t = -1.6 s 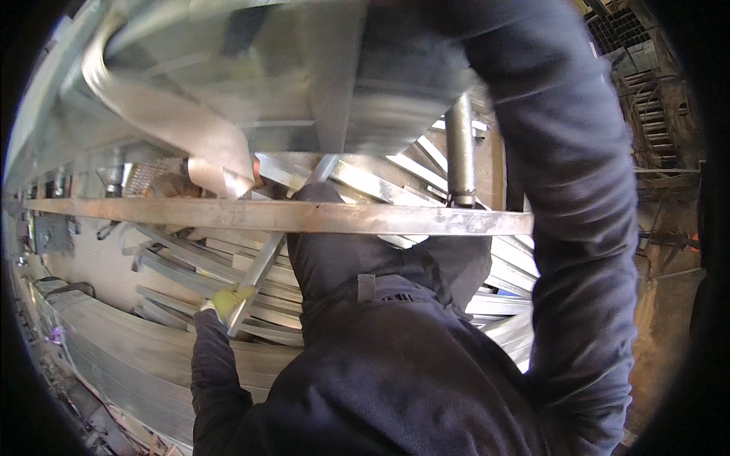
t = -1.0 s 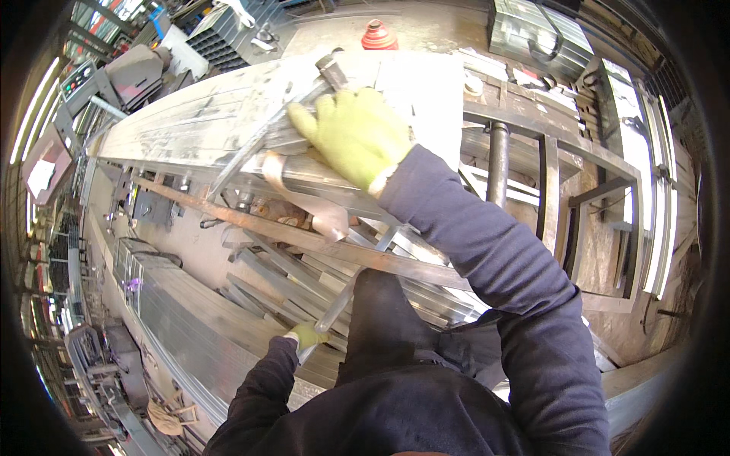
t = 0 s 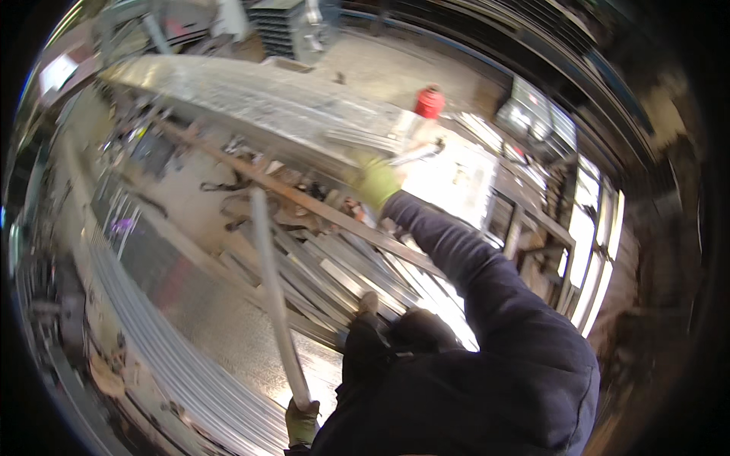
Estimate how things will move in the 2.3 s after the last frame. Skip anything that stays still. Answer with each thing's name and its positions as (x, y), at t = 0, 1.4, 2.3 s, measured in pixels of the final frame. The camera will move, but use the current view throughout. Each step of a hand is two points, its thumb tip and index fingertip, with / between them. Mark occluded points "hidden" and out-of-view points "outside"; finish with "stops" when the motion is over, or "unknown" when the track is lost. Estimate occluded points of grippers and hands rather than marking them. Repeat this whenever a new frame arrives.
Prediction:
long galvanized square steel tube: (276, 302) (538, 168) (536, 169)
left hand: (316, 402)/(304, 397) (547, 196)/(553, 171) (527, 212)/(532, 200)
right hand: (345, 175)/(348, 154) (429, 226)/(426, 230) (382, 163)/(391, 161)

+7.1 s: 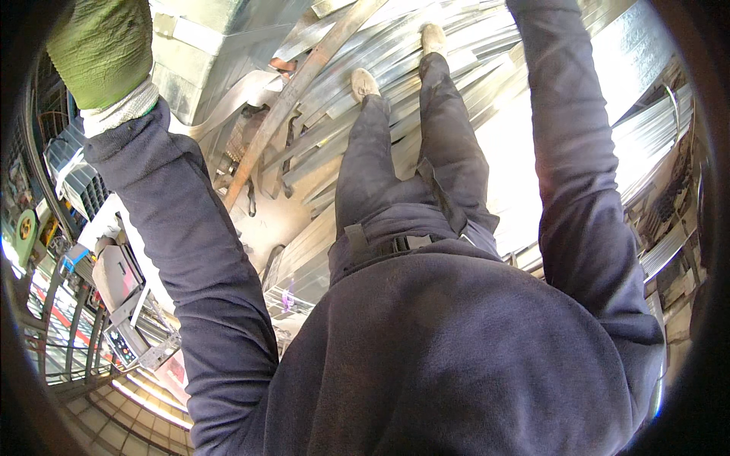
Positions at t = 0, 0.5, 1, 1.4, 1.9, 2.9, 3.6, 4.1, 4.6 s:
hammer with a metal tube handle: hidden (441, 18) outside outside (370, 4) outside outside (358, 0) (365, 6)

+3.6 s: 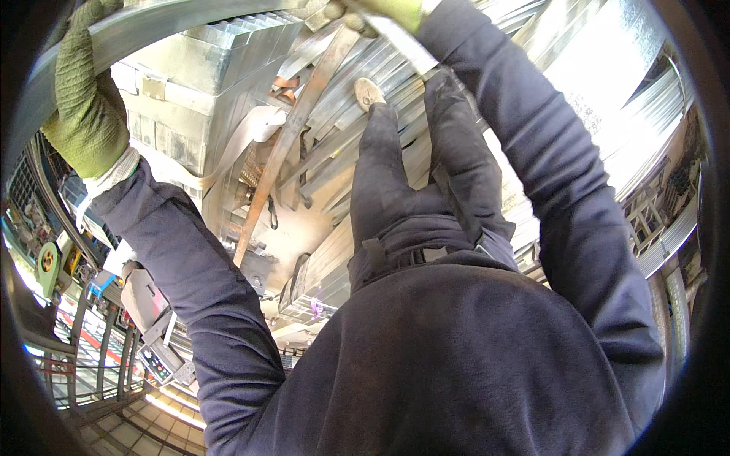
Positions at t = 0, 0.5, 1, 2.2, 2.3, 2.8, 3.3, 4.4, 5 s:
long galvanized square steel tube: (131, 27) (127, 31) (129, 32) (128, 22) (122, 21) (112, 25) (131, 19) (128, 26) (136, 20)
hammer with a metal tube handle: (374, 21) (343, 32) (352, 37) (377, 12) (372, 9) outside outside (335, 12) (365, 5)

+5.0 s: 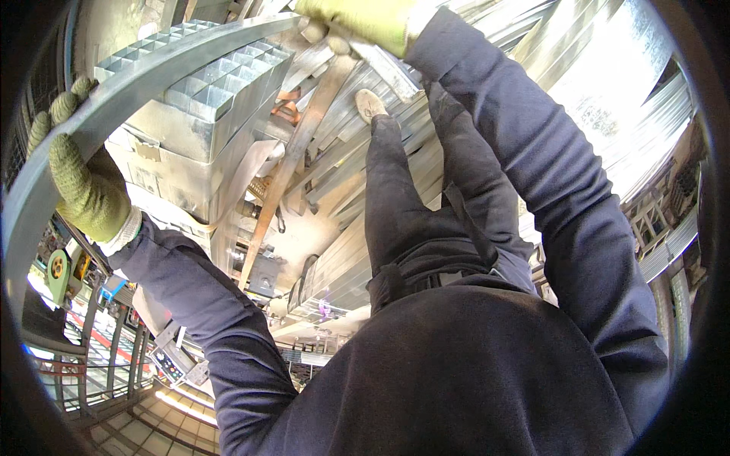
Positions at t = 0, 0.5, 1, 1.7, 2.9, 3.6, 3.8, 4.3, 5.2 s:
long galvanized square steel tube: (112, 100) (117, 109) (98, 92) (95, 97) (105, 93) (103, 87) (92, 86) (95, 83) (107, 80)
hammer with a metal tube handle: (356, 43) (295, 69) (276, 54) (258, 52) (324, 6) (286, 43) (283, 15) outside (274, 37)
left hand: (63, 144)/(53, 112) (65, 153)/(56, 120) (51, 130)/(44, 108) (57, 133)/(44, 111) (66, 130)/(50, 108) (58, 124)/(47, 104) (48, 120)/(45, 99) (59, 112)/(47, 97) (65, 113)/(52, 97)
right hand: (295, 6)/outside (278, 62)/(273, 34) (252, 53)/(255, 24) (236, 34)/(259, 10) outside (272, 46)/(277, 28) (259, 20)/(267, 5) outside (248, 31)/(261, 15)

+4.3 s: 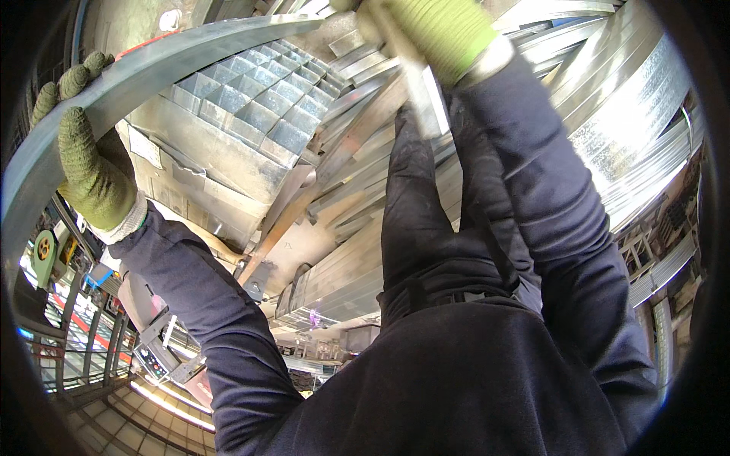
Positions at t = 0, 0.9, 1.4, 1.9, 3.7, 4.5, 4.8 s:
long galvanized square steel tube: (125, 82) (142, 81) (110, 58) (114, 75) stops
hammer with a metal tube handle: (397, 40) (337, 65) (355, 42) (409, 14) (333, 59) (333, 45) (325, 44)
left hand: (75, 116)/(57, 89) (83, 119)/(64, 91) (48, 94)/(55, 60) (65, 109)/(62, 76) (71, 106)/(78, 68) (69, 112)/(71, 75) (65, 108)/(65, 74)
right hand: outside (315, 54)/(321, 34) (331, 40)/(324, 28) outside (291, 21)/(291, 21) (301, 42)/(298, 29) (292, 42)/(288, 25)

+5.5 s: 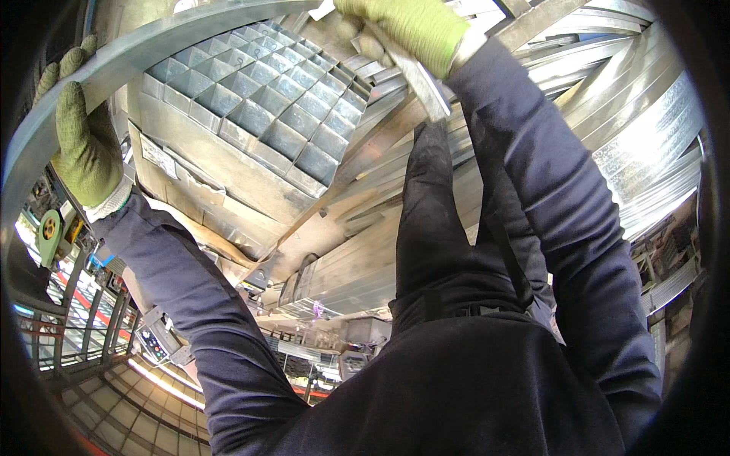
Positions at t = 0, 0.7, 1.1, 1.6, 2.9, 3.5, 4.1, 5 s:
long galvanized square steel tube: (114, 63) (116, 54) (103, 66) (97, 79) (115, 70) stops
hammer with a metal tube handle: (386, 40) (380, 21) (308, 66) (317, 35) (330, 57) (320, 74) (324, 69) (336, 37)
left hand: (71, 88)/(64, 65) (75, 78)/(67, 56) (62, 85)/(66, 77) (113, 43)/(106, 57) (139, 36)/(131, 44) (136, 40)/(130, 46) (133, 42)/(127, 50) (139, 44)/(132, 54)
right hand: outside outside (291, 67)/(296, 40) (300, 37)/(312, 15) (316, 55)/(328, 35) (337, 100)/(325, 70) (345, 89)/(327, 68) (377, 58)/(340, 30)

